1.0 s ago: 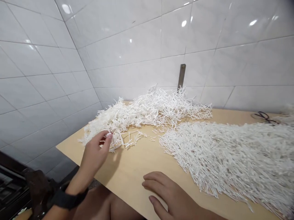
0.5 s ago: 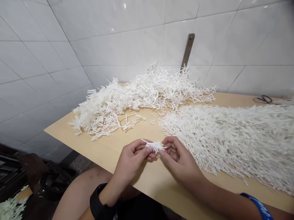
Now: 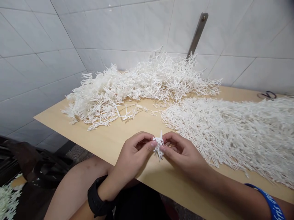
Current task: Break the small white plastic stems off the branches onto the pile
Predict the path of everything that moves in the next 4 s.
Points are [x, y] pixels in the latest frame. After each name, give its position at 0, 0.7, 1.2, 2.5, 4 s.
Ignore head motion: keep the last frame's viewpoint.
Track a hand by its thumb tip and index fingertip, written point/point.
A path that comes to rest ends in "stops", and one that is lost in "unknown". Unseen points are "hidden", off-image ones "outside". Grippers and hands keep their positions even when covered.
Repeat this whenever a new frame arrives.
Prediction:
small white plastic sprig: [158, 146] [159, 164] [169, 166] [159, 147] [158, 151]
left hand: [157, 142]/[156, 144] [163, 151]/[156, 164] [137, 132]/[134, 145] [151, 143]/[157, 134] [147, 133]/[146, 132]
right hand: [158, 146]/[160, 146] [156, 159]/[162, 160] [159, 157]/[177, 165] [162, 142]/[162, 146] [163, 148]/[161, 162]

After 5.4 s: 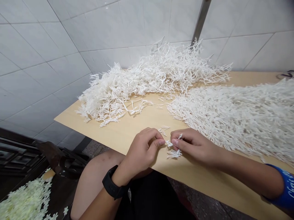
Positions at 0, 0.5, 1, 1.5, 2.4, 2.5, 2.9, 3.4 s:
small white plastic sprig: [173, 147] [168, 133] [170, 137] [174, 133] [164, 152] [175, 66] hidden hidden
left hand: [162, 138]/[162, 145] [157, 130]/[161, 127] [174, 146]/[171, 139] [146, 128]/[143, 147] [137, 122]/[142, 119] [136, 122]/[140, 119] [126, 122]/[127, 117] [127, 124]/[129, 119]
right hand: [171, 140]/[181, 153] [172, 130]/[168, 134] [169, 135]/[172, 142] [174, 131]/[185, 144] [171, 113]/[167, 117] [180, 69]/[172, 73] [150, 141]/[143, 126] [155, 107]/[155, 99]

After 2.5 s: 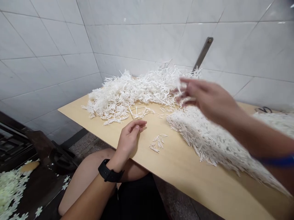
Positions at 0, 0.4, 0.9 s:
left hand: [140, 126]/[144, 124] [132, 125]/[133, 121] [133, 126]/[134, 122]
right hand: [185, 92]/[178, 93] [149, 145]/[144, 131] [157, 116]/[157, 109]

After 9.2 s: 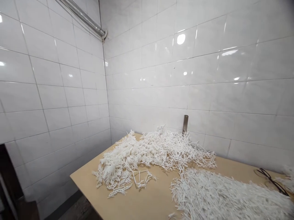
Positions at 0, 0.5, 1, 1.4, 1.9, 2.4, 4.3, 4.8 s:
white plastic branch: [143, 178] [143, 178] [143, 178] [143, 178] [143, 178] [134, 186] [148, 120] [147, 106]
tangled heap of white plastic branches: [152, 153] [152, 153] [152, 153] [152, 153] [152, 153] [152, 153] [144, 152] [147, 147]

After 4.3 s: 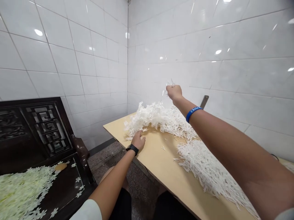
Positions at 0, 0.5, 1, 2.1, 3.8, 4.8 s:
white plastic branch: [169, 89] [169, 78] [170, 69] [159, 94] hidden [163, 150]
tangled heap of white plastic branches: [158, 119] [161, 118] [164, 119] [170, 123] hidden [181, 126]
left hand: [146, 135]/[144, 131] [147, 136]/[145, 133] [147, 136]/[146, 134] [156, 107]/[154, 105] unknown
right hand: [166, 86]/[167, 90] [174, 64]/[170, 70] [175, 48]/[172, 59] [165, 88]/[168, 89] [188, 124]/[181, 103] [169, 133]/[172, 137]

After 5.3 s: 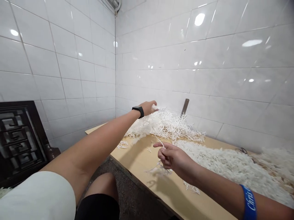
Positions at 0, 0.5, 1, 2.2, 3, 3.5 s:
white plastic branch: [161, 166] [173, 188] hidden hidden hidden hidden
tufted white plastic branch: hidden hidden [141, 127] [143, 168] [143, 188] [154, 204]
tangled heap of white plastic branches: [158, 125] [148, 124] [155, 125] [158, 126] stops
left hand: [156, 111]/[154, 106] [149, 108]/[145, 108] [146, 111]/[146, 107] [141, 178]/[140, 179] [150, 196]/[149, 215] unknown
right hand: [158, 150]/[154, 145] [162, 134]/[158, 139] [151, 133]/[152, 122] [146, 175]/[139, 177] [141, 171]/[142, 168] [148, 171]/[147, 175]

